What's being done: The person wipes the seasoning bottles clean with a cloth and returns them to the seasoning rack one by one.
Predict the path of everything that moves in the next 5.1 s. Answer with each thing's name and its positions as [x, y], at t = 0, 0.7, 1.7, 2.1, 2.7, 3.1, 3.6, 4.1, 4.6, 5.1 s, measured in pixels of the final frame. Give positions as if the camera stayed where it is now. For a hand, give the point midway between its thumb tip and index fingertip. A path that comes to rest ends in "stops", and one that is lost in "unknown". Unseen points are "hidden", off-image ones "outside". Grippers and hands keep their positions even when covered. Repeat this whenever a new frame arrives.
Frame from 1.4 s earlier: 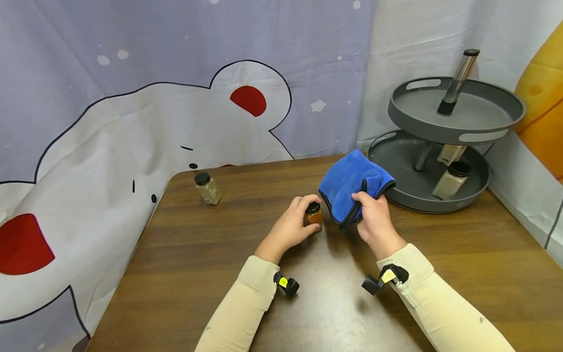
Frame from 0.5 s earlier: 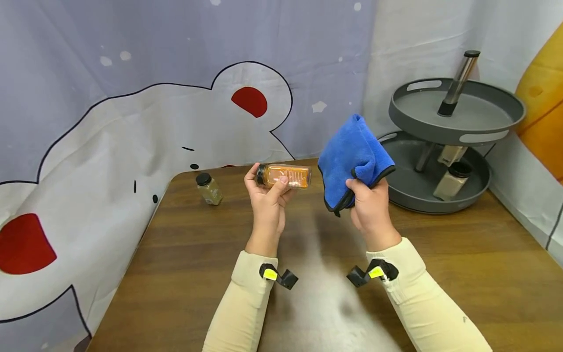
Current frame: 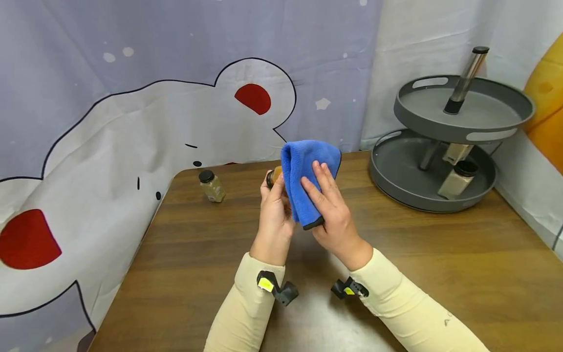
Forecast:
orange spice jar with black lid: [276, 177] [292, 176] [294, 177] [273, 171] [271, 172] [271, 168] [290, 177] [308, 194] [304, 210] [312, 215]
blue cloth with black trim: [308, 179] [325, 181] [327, 185] [322, 188] [356, 167] [358, 167] [365, 163] [346, 168] [321, 185] [323, 184]
left hand: [280, 169] [284, 172] [286, 175] [262, 164] [256, 162] [271, 164] [290, 171] [308, 189] [309, 199] [319, 201]
right hand: [309, 191] [322, 186] [322, 193] [323, 188] [361, 168] [363, 168] [370, 164] [347, 168] [322, 194] [324, 189]

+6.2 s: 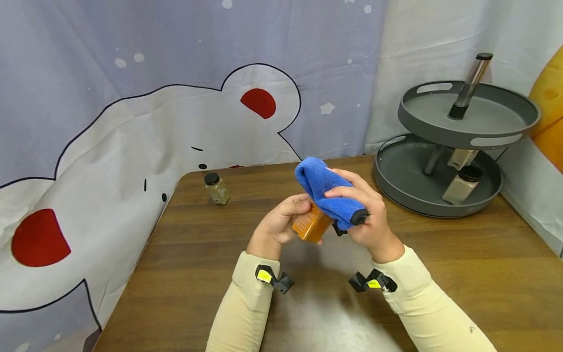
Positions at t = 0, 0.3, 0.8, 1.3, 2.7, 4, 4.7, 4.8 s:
orange spice jar with black lid: [313, 221] [317, 220] [313, 203] [291, 193] [285, 187] [304, 190] [315, 188] hidden
blue cloth with black trim: [329, 192] [328, 189] [325, 187] [357, 193] [374, 271] [377, 276] stops
left hand: [318, 204] [322, 205] [318, 204] [290, 190] [284, 185] [301, 190] [303, 186] unknown
right hand: [329, 199] [329, 195] [328, 188] [356, 186] [365, 287] [303, 182] [315, 178] unknown

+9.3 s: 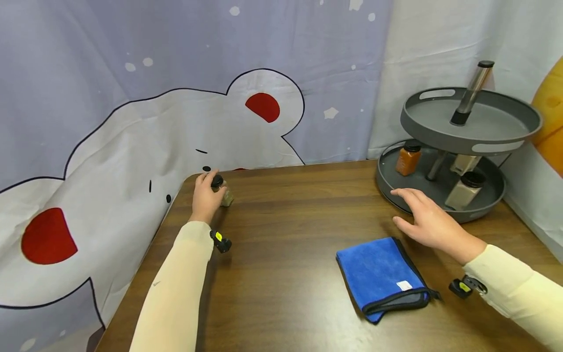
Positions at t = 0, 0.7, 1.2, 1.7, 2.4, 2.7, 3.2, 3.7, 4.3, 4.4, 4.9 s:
blue cloth with black trim: [381, 277] [381, 277] [381, 277] [381, 277] [373, 273] [369, 262] [353, 211] [336, 216] [337, 215] [336, 217] [335, 221]
green herb jar with black lid: [223, 191] [234, 195] [272, 209] [301, 226] [305, 230] [305, 230] [310, 229] stops
left hand: [222, 178] [236, 186] [274, 201] [303, 220] [309, 226] [309, 226] [314, 224] stops
right hand: [390, 205] [393, 212] [389, 217] [373, 240] [366, 281] [365, 264] [351, 203] [336, 212] [334, 214] stops

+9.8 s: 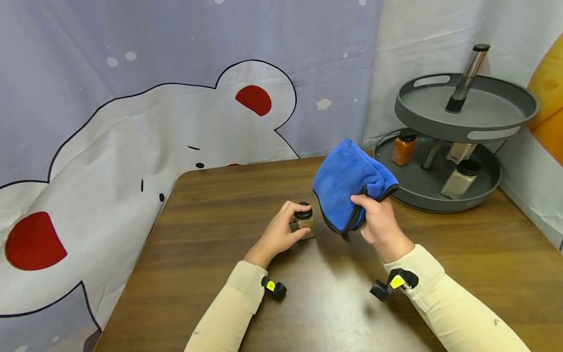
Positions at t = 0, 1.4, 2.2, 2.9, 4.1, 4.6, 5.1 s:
blue cloth with black trim: [351, 184] [356, 181] [345, 191] [329, 209] stops
right hand: [350, 188] [357, 185] [344, 191] [328, 213] stops

